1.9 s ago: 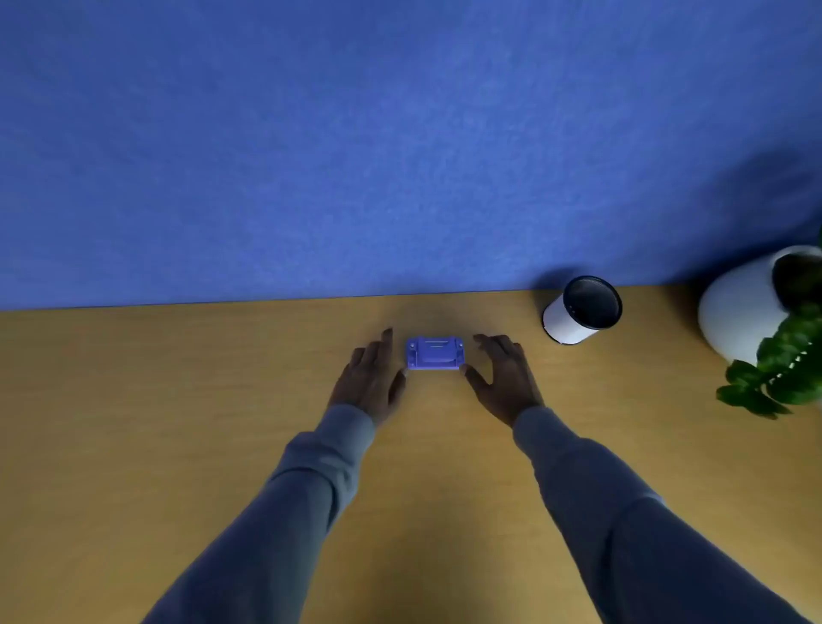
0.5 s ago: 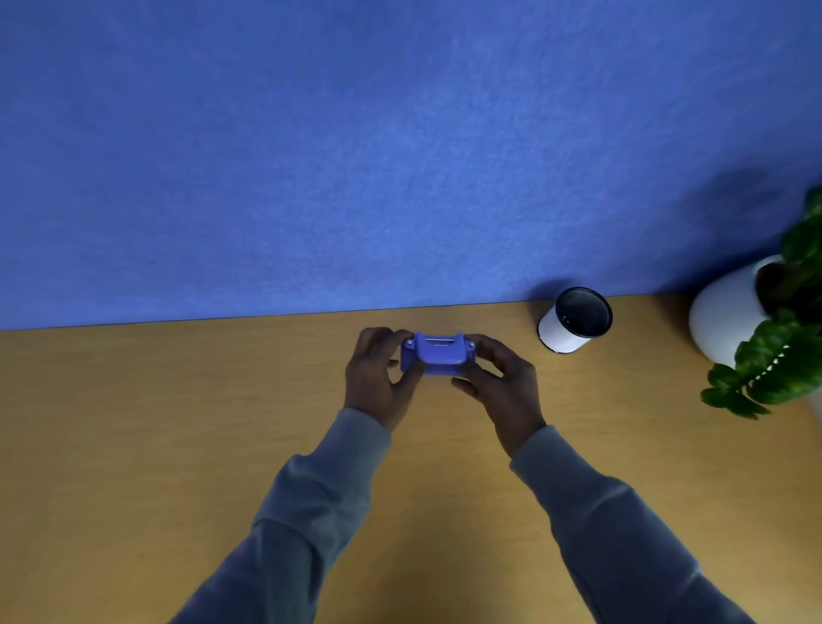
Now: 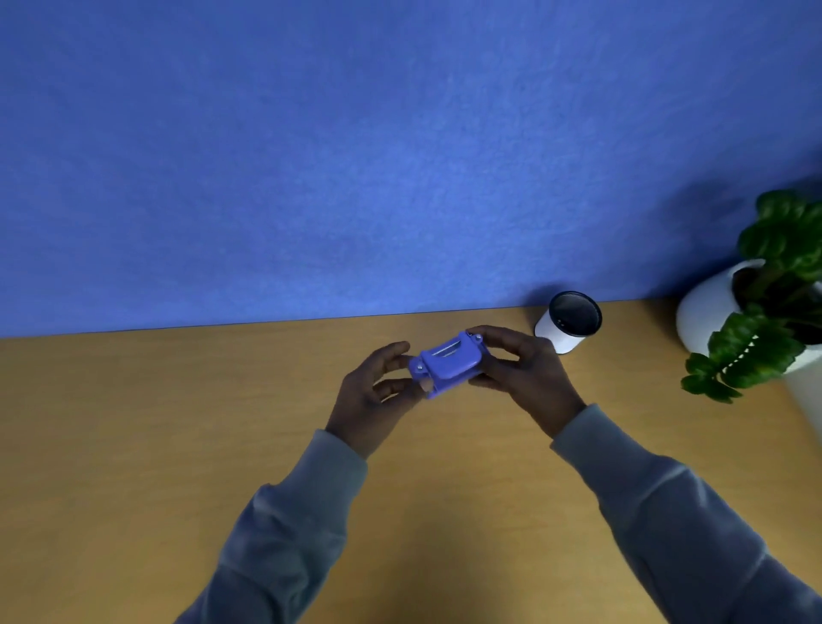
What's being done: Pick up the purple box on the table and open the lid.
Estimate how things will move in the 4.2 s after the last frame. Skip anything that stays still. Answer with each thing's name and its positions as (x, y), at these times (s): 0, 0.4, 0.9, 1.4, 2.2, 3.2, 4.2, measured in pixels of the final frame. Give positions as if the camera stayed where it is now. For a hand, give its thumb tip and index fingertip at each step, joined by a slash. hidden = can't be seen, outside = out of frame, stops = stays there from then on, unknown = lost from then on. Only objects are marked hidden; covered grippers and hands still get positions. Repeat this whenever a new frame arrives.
purple hole-punch-shaped lid: (448, 363) (454, 415) (449, 446) (471, 457) (473, 467) (452, 428) (460, 434)
left hand: (426, 383)/(409, 348) (435, 407)/(440, 403) (445, 443)/(449, 435) (463, 455)/(469, 445) (463, 461)/(470, 449) (443, 424)/(448, 423) (448, 423)/(452, 425)
right hand: (473, 355)/(467, 333) (468, 386)/(447, 363) (456, 415)/(442, 390) (476, 397)/(466, 413) (439, 408)/(450, 427) (484, 413)/(457, 418) (451, 502)/(452, 449)

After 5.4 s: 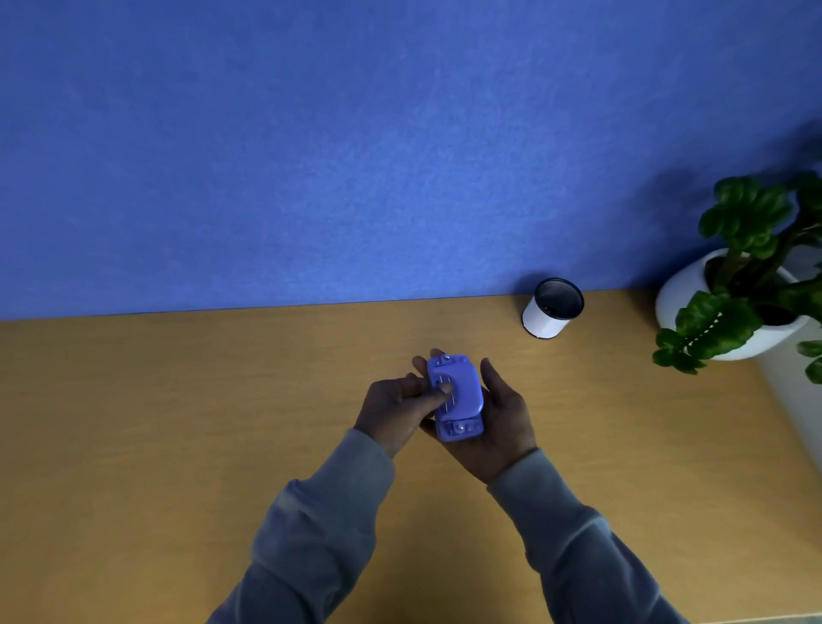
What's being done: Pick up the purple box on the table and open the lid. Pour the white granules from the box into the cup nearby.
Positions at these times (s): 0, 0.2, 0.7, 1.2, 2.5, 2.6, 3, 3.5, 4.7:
purple hole-punch-shaped lid: (456, 398) (456, 392) (455, 372) (452, 372) (379, 362) (376, 371) (368, 390) stops
translucent plastic box tray: hidden hidden hidden hidden (468, 371) (469, 373) (473, 380) (473, 383) (492, 355)
left hand: (447, 386)/(449, 394) (448, 372)/(435, 375) (484, 372)/(459, 380) (478, 371)/(456, 394) (392, 355)/(377, 366) (388, 363)/(376, 372) (380, 381)/(366, 391) (379, 381)/(363, 391) (466, 332)/(466, 340)
right hand: (478, 362)/(427, 360) (469, 363)/(430, 356) (466, 356)/(435, 348) (461, 354)/(434, 347) (480, 341)/(452, 333) (480, 342)/(452, 335) (486, 349)/(457, 340) (486, 352)/(456, 342) (533, 358)/(514, 346)

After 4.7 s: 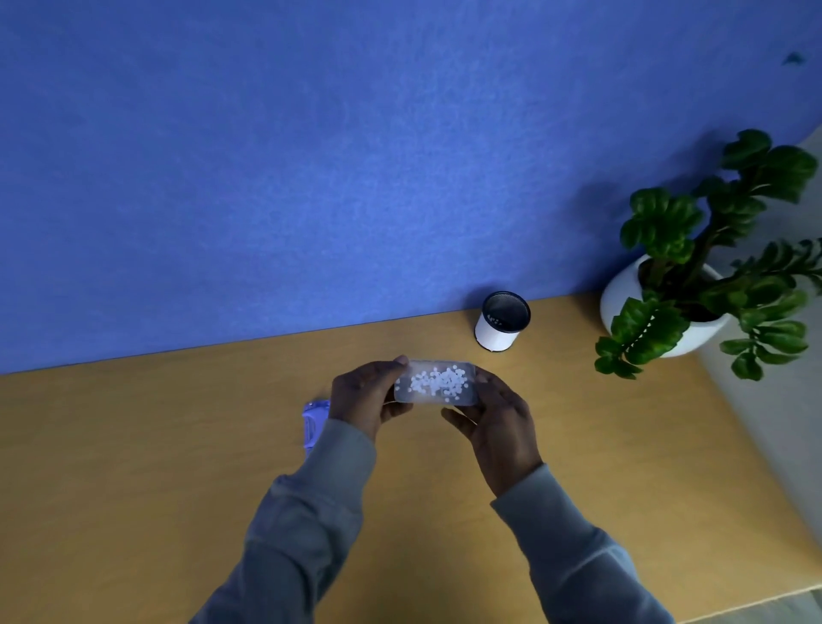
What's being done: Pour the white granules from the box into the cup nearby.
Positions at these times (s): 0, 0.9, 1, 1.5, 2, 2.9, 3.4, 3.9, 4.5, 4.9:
translucent plastic box tray: (435, 382) (462, 360) (469, 352) (495, 337) (512, 332) (507, 309) (503, 309) (505, 307) (504, 308) (514, 304)
left hand: (406, 361)/(407, 369) (430, 338)/(442, 353) (420, 329)/(441, 344) (444, 339)/(427, 321) (434, 366)/(422, 345) stops
right hand: (476, 380)/(457, 369) (496, 362)/(484, 373) (501, 356)/(490, 365) (524, 346)/(515, 354) (540, 343)/(533, 347) (532, 311)/(527, 312) (516, 318)/(514, 314) (517, 316)/(515, 312) (516, 315)/(514, 311) (528, 307)/(527, 305)

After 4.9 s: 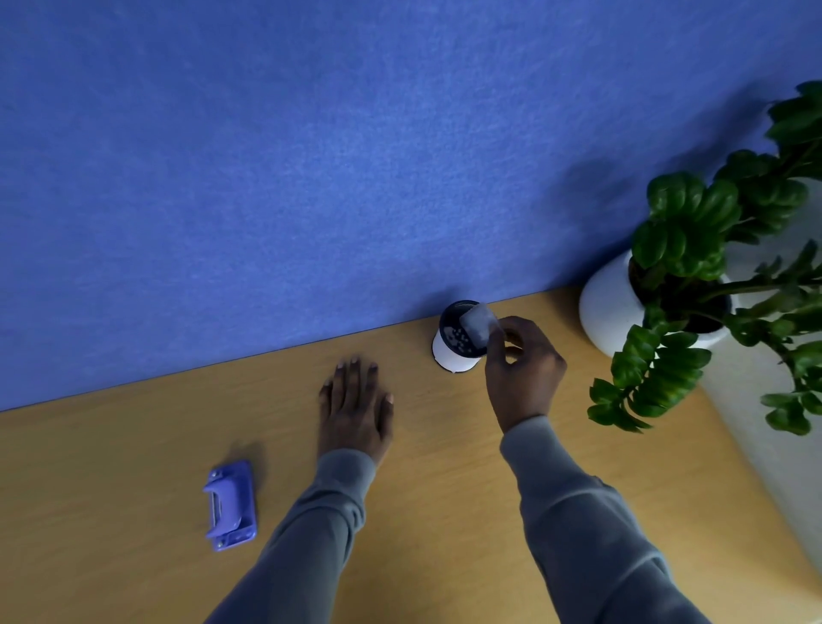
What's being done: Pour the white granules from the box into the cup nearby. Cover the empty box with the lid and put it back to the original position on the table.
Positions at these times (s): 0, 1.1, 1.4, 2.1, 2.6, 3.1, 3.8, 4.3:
purple hole-punch-shaped lid: (231, 506) (231, 506) (231, 506) (231, 506) (231, 506) (229, 500) (248, 503) (340, 520)
translucent plastic box tray: (480, 325) (379, 416) (346, 470) (323, 512) (350, 515) (339, 508) (353, 511) hidden
left hand: (384, 399)/(368, 367) (313, 395)/(332, 413) (312, 458)/(316, 482) (308, 544)/(318, 562) (244, 525)/(271, 580) (242, 494)/(225, 508) (256, 496)/(241, 526) (351, 549)/(323, 578)
right hand: (499, 329)/(497, 326) (414, 425)/(416, 425) (381, 479)/(381, 469) (362, 437)/(311, 430) (369, 446)/(305, 455) (359, 440)/(295, 456) (370, 443)/(307, 458) (365, 451)/(299, 467)

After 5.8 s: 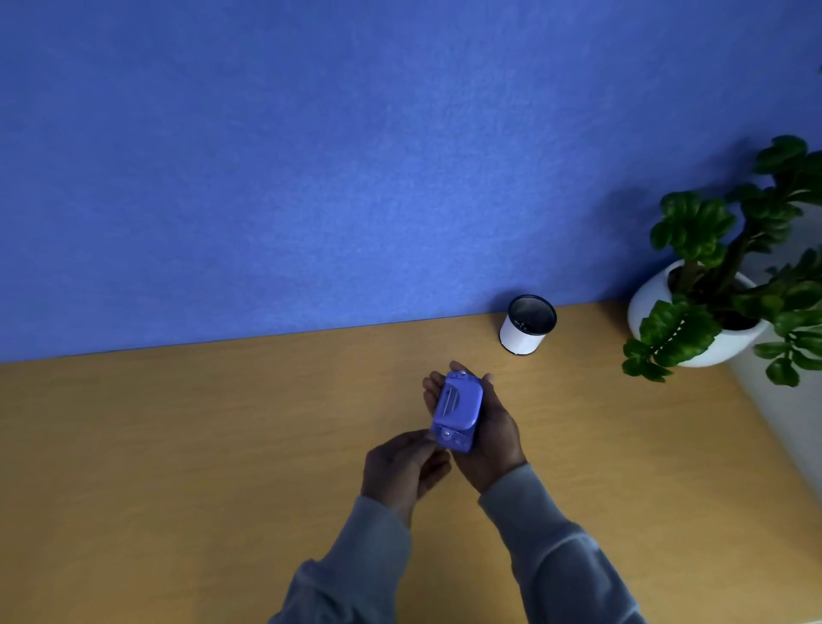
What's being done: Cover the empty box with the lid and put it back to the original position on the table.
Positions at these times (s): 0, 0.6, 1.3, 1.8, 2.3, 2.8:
purple hole-punch-shaped lid: (457, 410) (438, 400) (428, 405) (422, 399) (416, 387) (407, 357)
left hand: (437, 439)/(443, 440) (402, 406)/(409, 397) (408, 416)/(405, 392) (391, 400)/(403, 391) (387, 394)/(397, 383) (388, 365)/(388, 360)
right hand: (482, 377)/(443, 370) (470, 393)/(450, 386) (461, 410)/(448, 396) (456, 382)/(440, 388) (451, 375)/(437, 374) (429, 365)/(427, 357)

